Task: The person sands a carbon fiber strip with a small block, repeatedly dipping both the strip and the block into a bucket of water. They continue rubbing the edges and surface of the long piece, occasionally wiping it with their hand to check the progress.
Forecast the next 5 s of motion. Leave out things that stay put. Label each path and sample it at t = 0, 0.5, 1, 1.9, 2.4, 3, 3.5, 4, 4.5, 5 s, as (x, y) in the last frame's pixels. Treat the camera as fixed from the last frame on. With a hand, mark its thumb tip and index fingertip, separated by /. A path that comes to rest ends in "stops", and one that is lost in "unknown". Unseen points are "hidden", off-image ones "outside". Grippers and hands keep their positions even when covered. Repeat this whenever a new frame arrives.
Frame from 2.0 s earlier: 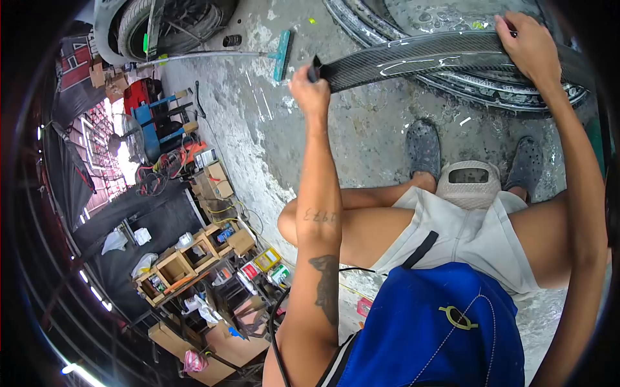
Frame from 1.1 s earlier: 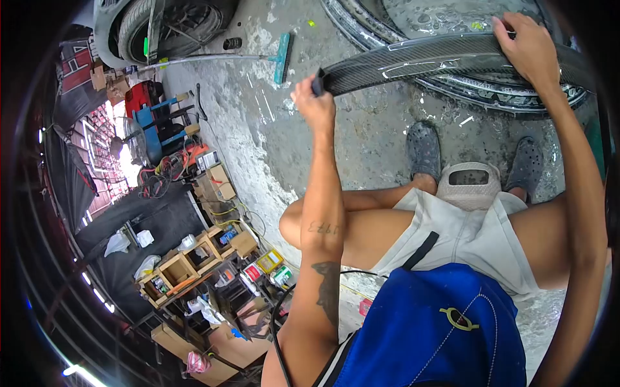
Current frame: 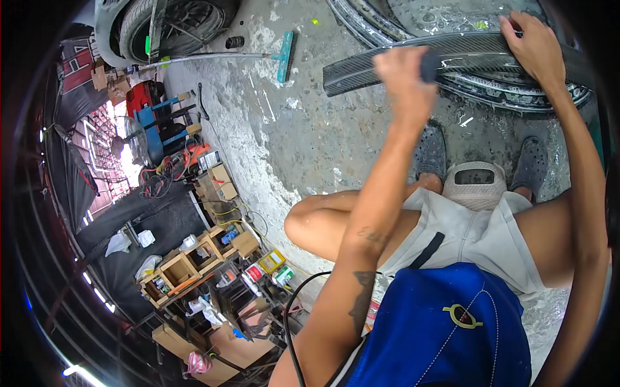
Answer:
long carbon fiber strip: (492, 51) (495, 52) (495, 52) (493, 49) (495, 50) (494, 49) (497, 47) (505, 44) stops
red sanding block wrapped in black sandpaper: (426, 65) (438, 62) (385, 64) (415, 63) (377, 69) (460, 63) (290, 104) (448, 102) (571, 65) hidden
left hand: (408, 70)/(411, 50) (417, 65)/(422, 44) (370, 70)/(374, 52) (406, 66)/(408, 49) (377, 72)/(380, 55) (438, 66)/(441, 42) (286, 96)/(289, 84) (435, 93)/(443, 73) outside unknown
right hand: (504, 16)/(513, 15) (504, 16)/(514, 18) (504, 23)/(516, 32) (504, 25)/(516, 32) (506, 23)/(517, 30) (505, 22)/(518, 32) (500, 20)/(507, 16) (476, 122)/(466, 92) unknown

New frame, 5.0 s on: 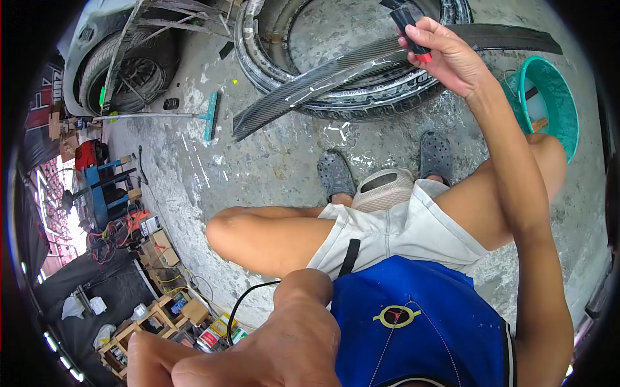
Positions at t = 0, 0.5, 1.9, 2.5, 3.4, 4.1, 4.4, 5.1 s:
long carbon fiber strip: (374, 57) (374, 57) (376, 62) (359, 70) (369, 65) (369, 66) (376, 61) (380, 58)
red sanding block wrapped in black sandpaper: (412, 34) (413, 24) (554, 52) (397, 56) (379, 58) (363, 68) (450, 43) (337, 79)
right hand: (415, 26)/(405, 22) (419, 15)/(409, 7) (547, 57)/(544, 46) (401, 55)/(377, 44) (384, 55)/(364, 46) (377, 66)/(358, 55) (445, 44)/(430, 30) (355, 63)/(344, 62)

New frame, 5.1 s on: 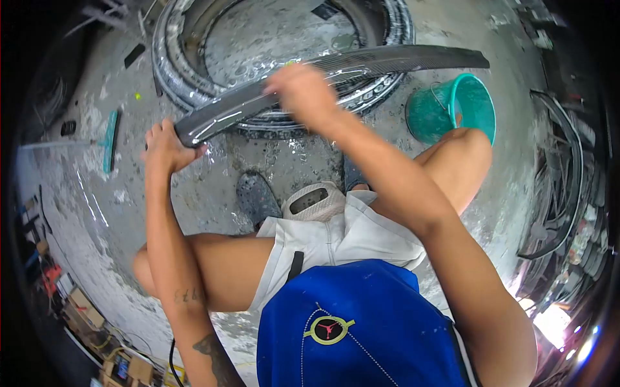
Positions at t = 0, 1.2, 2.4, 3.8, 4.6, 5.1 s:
long carbon fiber strip: (318, 71) (317, 71) (308, 77) (298, 79) (300, 78) (307, 74)
red sanding block wrapped in black sandpaper: (278, 93) (387, 61) (298, 81) (288, 89) (191, 136) (202, 132)
right hand: (302, 77)/(290, 74) (382, 56)/(373, 47) (306, 76)/(296, 71) (291, 86)/(276, 82) (210, 127)/(199, 124) (215, 122)/(204, 123)

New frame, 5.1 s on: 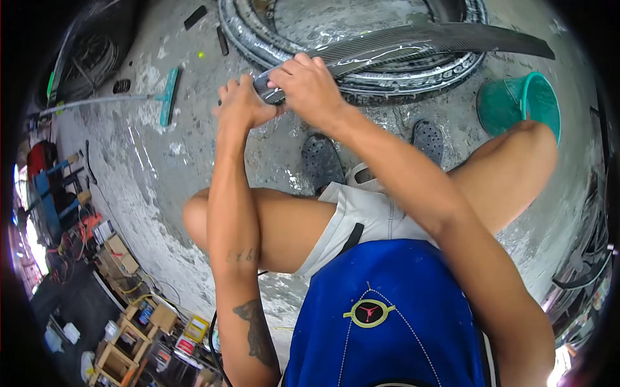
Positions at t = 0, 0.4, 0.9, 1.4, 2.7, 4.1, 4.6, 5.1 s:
long carbon fiber strip: (387, 44) (387, 44) (387, 44) (390, 44) (400, 45) (424, 41) (426, 42) (416, 44)
red sanding block wrapped in black sandpaper: (278, 85) (285, 82) (278, 88) (277, 87) (315, 71) (378, 49) (369, 57) (343, 63)
right hand: (293, 77)/(281, 77) (303, 70)/(295, 70) (300, 75)/(286, 76) (298, 80)/(283, 77) (331, 64)/(323, 62) (367, 49)/(361, 45) (372, 50)/(366, 48) (351, 61)/(344, 51)

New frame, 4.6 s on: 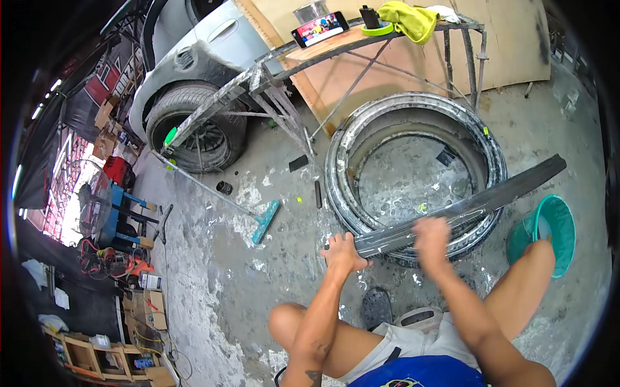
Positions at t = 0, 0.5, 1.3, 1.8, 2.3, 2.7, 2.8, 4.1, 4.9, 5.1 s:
long carbon fiber strip: (457, 214) (452, 216) (433, 222) (441, 224) (454, 215) (455, 212) (454, 213) (448, 214) (433, 223) (430, 223)
red sanding block wrapped in black sandpaper: (418, 233) (402, 238) (443, 219) (459, 214) (456, 216) (387, 243) (446, 219) (562, 206) (524, 180) (430, 223)
left hand: (369, 262)/(348, 239) (367, 262)/(347, 235) (370, 263)/(350, 239) (368, 264)/(347, 237) (371, 263)/(349, 239) (369, 264)/(347, 240) (372, 263)/(350, 240) (385, 259)/(355, 224) (340, 252)/(321, 259) (340, 253)/(333, 254)
right hand: (421, 228)/(417, 226) (407, 236)/(403, 229) (440, 215)/(435, 213) (452, 211)/(448, 207) (448, 213)/(445, 213) (391, 243)/(386, 242) (440, 217)/(436, 216) (556, 198)/(558, 199) (523, 180)/(521, 174) (430, 217)/(425, 214)

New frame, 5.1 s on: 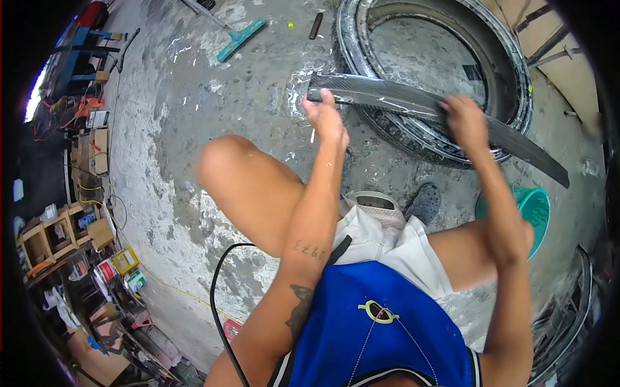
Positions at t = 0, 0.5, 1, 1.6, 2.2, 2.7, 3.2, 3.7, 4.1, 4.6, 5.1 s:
long carbon fiber strip: (446, 110) (434, 108) (435, 109) (444, 111) (446, 113) (442, 112) (437, 109) (443, 109) (458, 118) (462, 116) (413, 94)
red sanding block wrapped in black sandpaper: (445, 111) (442, 107) (426, 102) (373, 82) (446, 114) (433, 107) (388, 86) (431, 106) (454, 120) (538, 177) (545, 190)
left hand: (325, 86)/(314, 86) (328, 88)/(316, 86) (327, 86)/(315, 88) (326, 87)/(314, 87) (328, 87)/(312, 87) (328, 87)/(310, 84) (335, 91)/(316, 81) (331, 93)/(314, 86) (330, 94)/(314, 86) (304, 85)/(288, 80) (219, 75)/(224, 78)
right hand: (448, 105)/(445, 99) (440, 103)/(433, 93) (429, 94)/(427, 91) (389, 84)/(386, 82) (447, 111)/(441, 103) (426, 100)/(423, 96) (382, 83)/(382, 82) (431, 105)/(429, 102) (463, 125)/(463, 118) (547, 171)/(544, 168) (554, 183)/(548, 183)

